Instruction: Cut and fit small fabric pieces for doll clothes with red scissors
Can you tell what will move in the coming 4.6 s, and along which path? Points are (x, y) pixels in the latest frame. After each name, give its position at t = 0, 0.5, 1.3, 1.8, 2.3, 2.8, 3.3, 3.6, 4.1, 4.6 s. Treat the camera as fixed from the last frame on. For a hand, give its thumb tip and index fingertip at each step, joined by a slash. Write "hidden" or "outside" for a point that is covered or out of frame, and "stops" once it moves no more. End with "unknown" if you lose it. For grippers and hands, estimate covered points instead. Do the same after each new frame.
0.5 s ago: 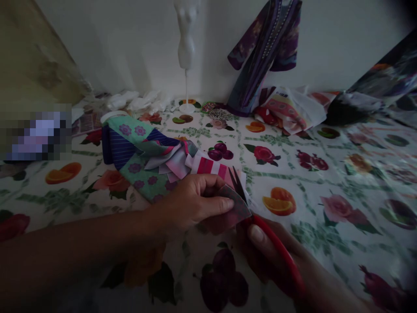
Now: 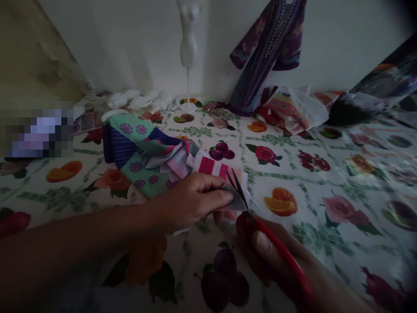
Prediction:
grey-green fabric piece with pink trim: (228, 203) (228, 208) (227, 208) (227, 208) (223, 212) (227, 213) (224, 214) (226, 204) (226, 212) (224, 213)
left hand: (238, 194)/(237, 213) (237, 195)/(234, 219) (229, 198)/(227, 220) (232, 197)/(226, 220) (240, 189)/(225, 207) (237, 192)/(237, 200) (239, 191)/(238, 210) (235, 190)/(234, 207) (235, 194)/(228, 209) (234, 193)/(222, 208)
right hand: (242, 226)/(251, 256) (243, 237)/(253, 261) (239, 237)/(255, 264) (243, 237)/(257, 268) (244, 219)/(253, 257) (242, 214)/(254, 254) (242, 214)/(255, 252) (243, 219)/(258, 259) (239, 231)/(261, 259) (243, 232)/(263, 260)

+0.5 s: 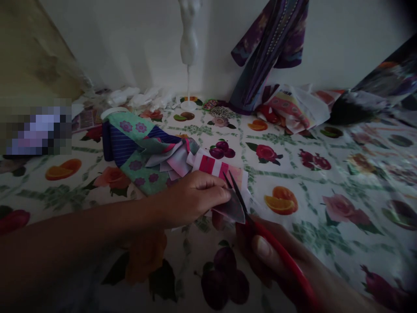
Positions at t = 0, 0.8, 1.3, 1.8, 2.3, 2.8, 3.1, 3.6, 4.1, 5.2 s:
red-handled scissors: (258, 231) (256, 233) (256, 233) (261, 226) (261, 222) (261, 222) (260, 224) (258, 231) (259, 231) (255, 232)
left hand: (238, 193)/(234, 218) (230, 197)/(227, 218) (232, 195)/(226, 218) (241, 187)/(226, 205) (237, 190)/(237, 199) (239, 189)/(238, 209) (236, 189)/(235, 206) (235, 193)/(228, 208) (234, 192)/(222, 206) (234, 194)/(222, 209)
right hand: (244, 236)/(254, 260) (240, 236)/(255, 263) (244, 236)/(258, 267) (245, 218)/(253, 255) (242, 213)/(254, 253) (243, 212)/(255, 250) (244, 218)/(259, 257) (240, 229)/(261, 258) (244, 231)/(264, 258) (237, 234)/(256, 257)

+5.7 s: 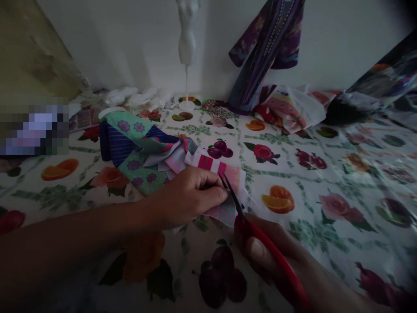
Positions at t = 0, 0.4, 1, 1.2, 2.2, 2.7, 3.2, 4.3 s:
red-handled scissors: (253, 231) (251, 230) (253, 228) (255, 225) (262, 210) (262, 201) (273, 191) (279, 186)
grey-green fabric piece with pink trim: (222, 212) (221, 211) (220, 211) (218, 209) (226, 201) (217, 188) (209, 178) (203, 188)
left hand: (229, 195)/(219, 208) (231, 191)/(216, 207) (230, 191)/(226, 201) (229, 188)/(229, 193) (237, 195)/(233, 187) (218, 182)/(223, 169) (214, 170)/(213, 159) (222, 183)/(222, 177)
right hand: (236, 236)/(252, 258) (238, 234)/(252, 259) (241, 224)/(251, 254) (242, 219)/(257, 254) (247, 198)/(250, 236) (254, 193)/(250, 222) (253, 190)/(267, 206) (258, 188)/(262, 197)

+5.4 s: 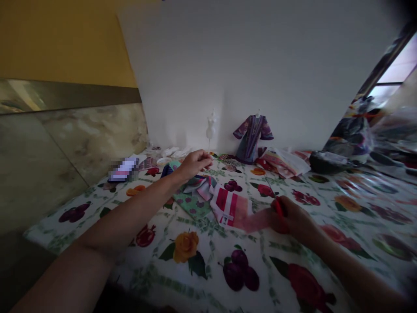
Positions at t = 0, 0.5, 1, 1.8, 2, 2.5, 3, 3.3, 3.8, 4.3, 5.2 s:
red-handled scissors: (278, 209) (277, 206) (317, 193) (306, 195) (320, 194) (289, 200) (293, 196) (291, 202) (309, 198) (280, 202) (293, 202)
grey-green fabric piece with pink trim: (203, 183) (206, 188) (210, 192) (197, 170) (204, 169) (218, 170) (239, 204) (243, 222) (254, 208) (240, 222) (248, 228)
pink and white striped fabric scrap: (231, 208) (245, 218) (273, 202) (273, 204) (274, 201) (267, 196) (272, 195) stops
right hand: (269, 210)/(274, 210) (268, 209)/(274, 208) (292, 195)/(298, 192) (284, 197)/(290, 196) (293, 193)/(299, 192) (268, 199)/(277, 204) (279, 200)/(273, 197) (272, 212)/(274, 206) (296, 208)/(293, 203) (266, 212)/(273, 208) (280, 204)/(293, 206)

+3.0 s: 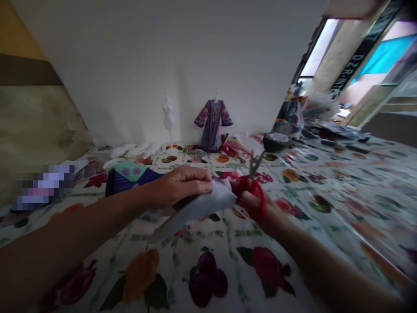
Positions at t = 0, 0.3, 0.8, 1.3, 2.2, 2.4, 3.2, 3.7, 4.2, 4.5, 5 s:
red-handled scissors: (251, 183) (251, 192) (266, 188) (241, 192) (252, 186) (260, 185) (264, 197) stops
grey-green fabric piece with pink trim: (199, 205) (205, 226) (215, 208) (205, 222) (214, 224) (219, 229) (207, 216) (224, 214) (200, 207) (199, 209) (198, 205)
left hand: (214, 185)/(204, 195) (203, 209)/(201, 217) (179, 190)/(183, 185) (179, 201)/(179, 198) (183, 202)/(183, 203) (196, 231)/(206, 211) (217, 187)/(217, 192) (208, 230)/(205, 225) (186, 186)/(180, 186) (185, 190)/(179, 189) (176, 191)/(173, 187)
right hand: (239, 191)/(234, 187) (234, 206)/(235, 197) (255, 199)/(251, 192) (229, 204)/(236, 198) (242, 190)/(253, 189) (251, 188)/(264, 189) (224, 220)/(217, 192) (244, 180)/(245, 187) (239, 179)/(237, 188) unknown

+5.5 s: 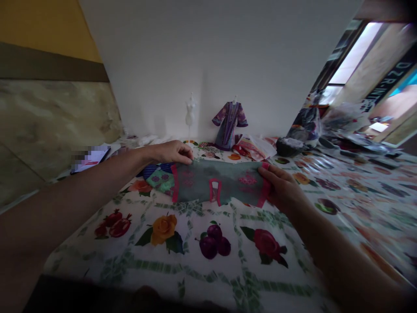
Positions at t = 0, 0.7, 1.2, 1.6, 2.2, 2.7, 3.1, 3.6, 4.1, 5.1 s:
grey-green fabric piece with pink trim: (217, 181) (217, 175) (205, 217) (200, 221) (204, 222) (212, 222) (222, 226) (220, 225) (223, 227) (217, 227)
left hand: (193, 166)/(191, 164) (196, 152)/(195, 151) (169, 215)/(173, 218) (182, 193)/(183, 190) (174, 200)/(176, 203) (196, 214)/(204, 208) (210, 219)/(213, 222) (214, 216)/(213, 209) (212, 228)/(204, 228) (207, 208)/(206, 211)
right hand: (255, 168)/(258, 168) (258, 166)/(261, 166) (248, 228)/(242, 230) (233, 201)/(225, 193) (244, 221)/(240, 220) (239, 210)/(238, 210) (236, 210)/(237, 213) (237, 221)/(237, 216) (236, 217)/(235, 218) (234, 217)/(235, 219)

